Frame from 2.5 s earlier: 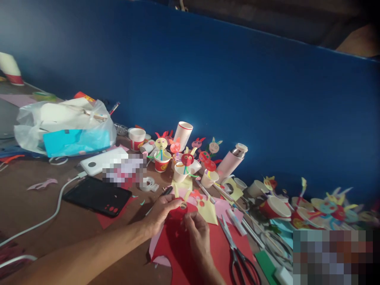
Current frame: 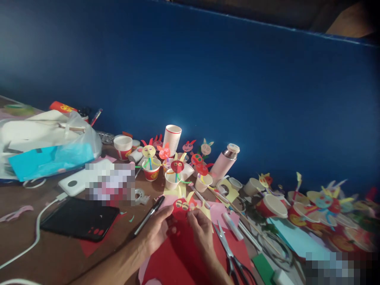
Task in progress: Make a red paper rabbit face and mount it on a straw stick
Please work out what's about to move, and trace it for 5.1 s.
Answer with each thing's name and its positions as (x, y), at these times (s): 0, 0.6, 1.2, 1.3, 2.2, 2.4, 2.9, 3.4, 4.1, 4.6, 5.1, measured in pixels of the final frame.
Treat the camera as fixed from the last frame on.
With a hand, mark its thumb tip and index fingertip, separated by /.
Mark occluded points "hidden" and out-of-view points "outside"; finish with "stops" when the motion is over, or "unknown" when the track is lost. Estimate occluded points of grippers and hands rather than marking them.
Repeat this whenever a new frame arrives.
red paper rabbit face: (182, 208) (181, 209) (180, 208) (180, 208) (180, 211) (179, 212) (179, 212) (179, 213) (178, 213) (180, 213) (193, 206)
left hand: (175, 206)/(178, 208) (174, 207)/(173, 210) (173, 206)/(174, 207) (173, 206)/(173, 208) (172, 208)/(169, 210) (171, 208)/(169, 209) (171, 209)/(170, 210) (172, 209)/(169, 211) (172, 209)/(170, 209) (172, 209)/(170, 209) (170, 212)/(173, 215)
right hand: (190, 212)/(190, 222) (190, 212)/(189, 223) (189, 214)/(189, 223) (189, 214)/(188, 223) (188, 218)/(185, 222) (188, 218)/(185, 223) (188, 218)/(185, 223) (188, 218)/(186, 225) (188, 218)/(186, 224) (188, 218)/(186, 223) (201, 213)/(199, 221)

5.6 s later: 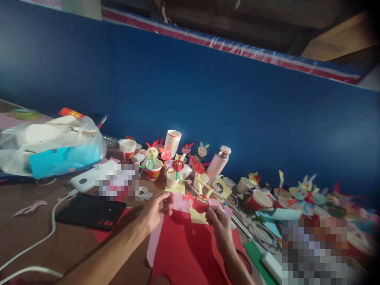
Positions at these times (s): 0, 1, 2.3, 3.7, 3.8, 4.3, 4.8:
red paper rabbit face: (201, 204) (189, 216) (192, 213) (191, 214) stops
left hand: (171, 194)/(171, 196) (151, 178)/(152, 182) unknown
right hand: (209, 208)/(208, 215) (196, 217)/(197, 227) stops

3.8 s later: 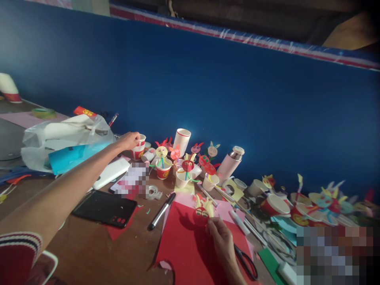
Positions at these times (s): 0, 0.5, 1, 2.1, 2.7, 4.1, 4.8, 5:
red paper rabbit face: (201, 216) (201, 217) (200, 217) (205, 216) (226, 212) (217, 214) (224, 214) (228, 216)
red and white paper cup: (139, 143) (139, 140) (137, 139) (194, 195) (194, 211) (197, 214) (191, 210) (176, 187)
left hand: (140, 143)/(137, 142) (142, 139)/(138, 139) (140, 139)/(138, 140) (189, 203)/(190, 204) (186, 220)/(189, 224) (193, 229)/(190, 194) (190, 220)/(188, 191) (178, 196)/(171, 174)
right hand: (209, 221)/(208, 228) (209, 222)/(208, 229) (208, 221)/(207, 229) (215, 222)/(212, 226) (234, 218)/(232, 221) (226, 216)/(224, 223) (234, 216)/(231, 222) (237, 218)/(235, 224)

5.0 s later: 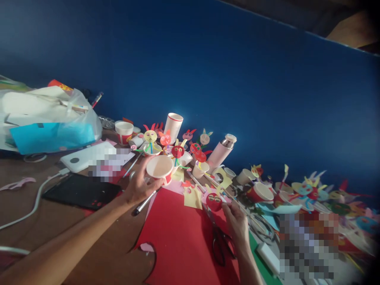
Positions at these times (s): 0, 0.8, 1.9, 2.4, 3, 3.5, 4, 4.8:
red paper rabbit face: (214, 201) (208, 206) stops
red and white paper cup: (160, 170) (176, 196) (163, 182) (182, 203) (233, 198) (245, 200) (231, 203) (229, 205)
left hand: (163, 180)/(157, 157) (176, 209)/(175, 177) (164, 191)/(161, 163) (179, 219)/(183, 184) (165, 198)/(169, 184) (158, 188)/(163, 187) (159, 187)/(163, 190) (157, 186)/(161, 188)
right hand: (223, 203)/(220, 209) (218, 206)/(216, 214) (208, 209)/(210, 209) (184, 223)/(196, 197) (224, 203)/(240, 197) (238, 203)/(262, 201) (229, 205)/(249, 199) (239, 205)/(247, 198)

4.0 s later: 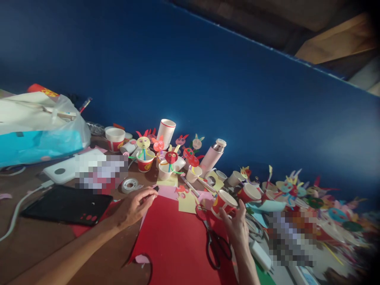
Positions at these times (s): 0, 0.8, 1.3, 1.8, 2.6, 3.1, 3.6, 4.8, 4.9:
white wrapped straw: (123, 175) (123, 175) (123, 175) (123, 175) (123, 175) (128, 165) (130, 169) (157, 186) (145, 176)
left hand: (155, 195)/(159, 198) (153, 194)/(156, 196) (151, 192)/(155, 195) (130, 170)/(134, 169) (109, 158)/(110, 154) (124, 173)/(123, 173) (131, 172)/(127, 171) (157, 188)/(157, 198) (147, 178)/(148, 189)
right hand: (222, 207)/(240, 200) (231, 207)/(238, 199) (233, 203)/(235, 199) (179, 202)/(176, 198) (128, 246)/(130, 246) (128, 242)/(133, 248) (131, 245)/(138, 249) (157, 211)/(158, 224) (158, 209)/(158, 221)

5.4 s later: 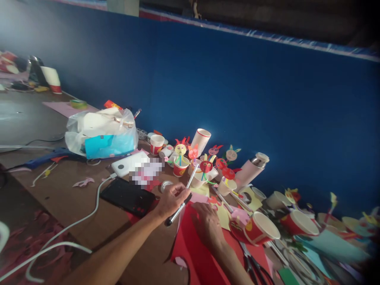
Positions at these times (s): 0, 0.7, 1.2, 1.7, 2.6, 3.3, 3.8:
white wrapped straw: (191, 179) (163, 167) (170, 170) (176, 174) (188, 184) (192, 193) (196, 193)
black and silver marker pen: (178, 210) (169, 199) (173, 200) (173, 200) hidden hidden hidden
left hand: (189, 188)/(184, 198) (165, 169)/(166, 179) (172, 172)/(172, 182) (177, 176)/(178, 186) (189, 188)/(190, 197) (194, 194)/(194, 203) (198, 198)/(199, 208)
right hand: (195, 214)/(191, 209) (182, 209)/(178, 202) (201, 200)/(198, 199) (208, 193)/(205, 191) (222, 206)/(218, 209) (206, 198)/(205, 201) (201, 198)/(199, 204)

